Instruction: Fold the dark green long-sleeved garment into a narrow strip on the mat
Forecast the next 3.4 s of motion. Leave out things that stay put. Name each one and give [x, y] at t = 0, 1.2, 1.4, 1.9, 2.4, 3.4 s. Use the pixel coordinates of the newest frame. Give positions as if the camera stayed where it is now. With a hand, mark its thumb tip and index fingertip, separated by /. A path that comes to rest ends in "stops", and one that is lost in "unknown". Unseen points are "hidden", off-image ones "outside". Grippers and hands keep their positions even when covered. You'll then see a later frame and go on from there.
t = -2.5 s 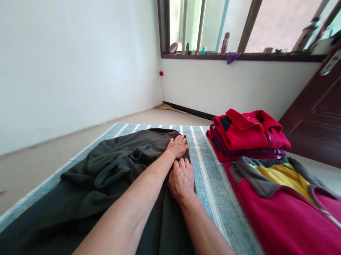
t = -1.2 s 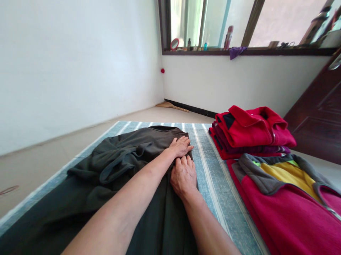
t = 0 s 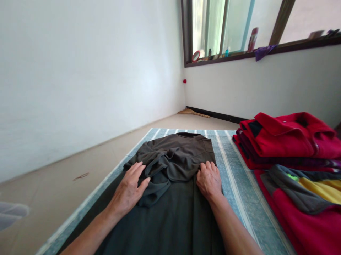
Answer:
left hand: [149, 178]/[147, 166] [149, 179]/[147, 171] [149, 179]/[148, 171] [152, 167]/[149, 161] [138, 151]/[138, 149] [137, 156]/[134, 151]

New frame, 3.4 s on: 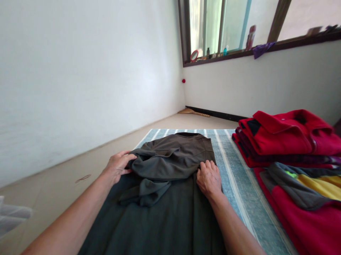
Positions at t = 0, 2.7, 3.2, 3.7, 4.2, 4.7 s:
right hand: [200, 169]/[201, 166] [204, 168]/[201, 166] [205, 160]/[202, 167] [205, 164]/[203, 162] stops

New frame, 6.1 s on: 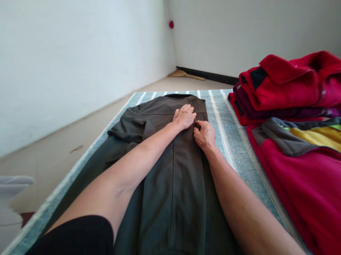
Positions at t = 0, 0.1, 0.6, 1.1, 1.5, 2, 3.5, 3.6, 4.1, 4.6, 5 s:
left hand: [195, 115]/[194, 112] [194, 121]/[194, 118] [203, 193]/[196, 164] unknown
right hand: [197, 128]/[194, 124] [196, 128]/[195, 124] [197, 129]/[195, 124] [196, 130]/[195, 125] [197, 130]/[195, 125] [196, 130]/[194, 128] [185, 215]/[181, 199] [184, 217]/[181, 200] [183, 220]/[181, 203] [184, 218]/[181, 202] [184, 215]/[181, 201]

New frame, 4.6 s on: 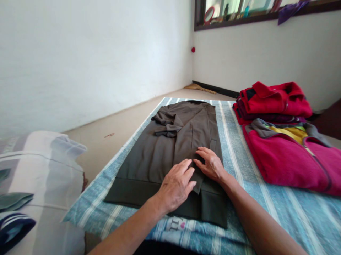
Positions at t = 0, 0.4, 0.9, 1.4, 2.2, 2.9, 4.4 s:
left hand: [191, 183]/[193, 171] [197, 191]/[197, 172] [204, 213]/[202, 180] unknown

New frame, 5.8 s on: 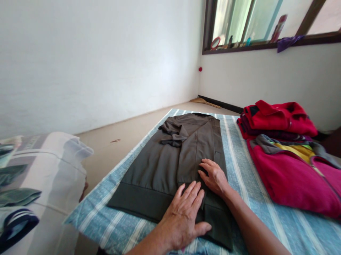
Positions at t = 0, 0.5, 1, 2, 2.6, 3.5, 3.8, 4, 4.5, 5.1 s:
dark green long-sleeved garment: [180, 164] [180, 164] [180, 164] [180, 164] [180, 162] [180, 158] [180, 158] [180, 158] [181, 159] [193, 162]
left hand: [207, 229]/[206, 192] [207, 229]/[206, 193] [208, 231]/[205, 193] [174, 154]/[174, 145] [174, 145]/[173, 139] [174, 140]/[172, 132] [167, 135]/[166, 132] [153, 139]/[151, 138] [143, 158]/[136, 158] [168, 168]/[169, 167]
right hand: [200, 171]/[198, 167] [200, 171]/[198, 166] [200, 171]/[198, 167] [200, 172]/[197, 167] [196, 171]/[195, 166] [181, 141]/[176, 136] [185, 136]/[183, 133] [188, 121]/[190, 121] unknown

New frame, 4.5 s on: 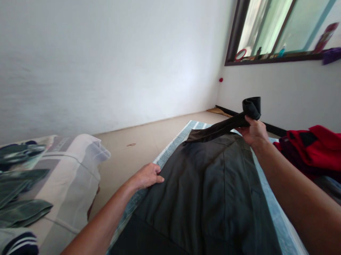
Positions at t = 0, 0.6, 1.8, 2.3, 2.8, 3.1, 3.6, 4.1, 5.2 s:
dark green long-sleeved garment: [205, 186] [222, 195] [223, 198] [225, 198] [226, 200] [225, 197] [224, 192] [222, 194] [225, 201]
left hand: [163, 181]/[156, 180] [193, 201]/[194, 200] [172, 218]/[179, 204] [177, 225]/[183, 208] [180, 241]/[184, 225] outside/[181, 250] [180, 239]/[183, 242] [181, 240]/[183, 244] [179, 226]/[182, 228]

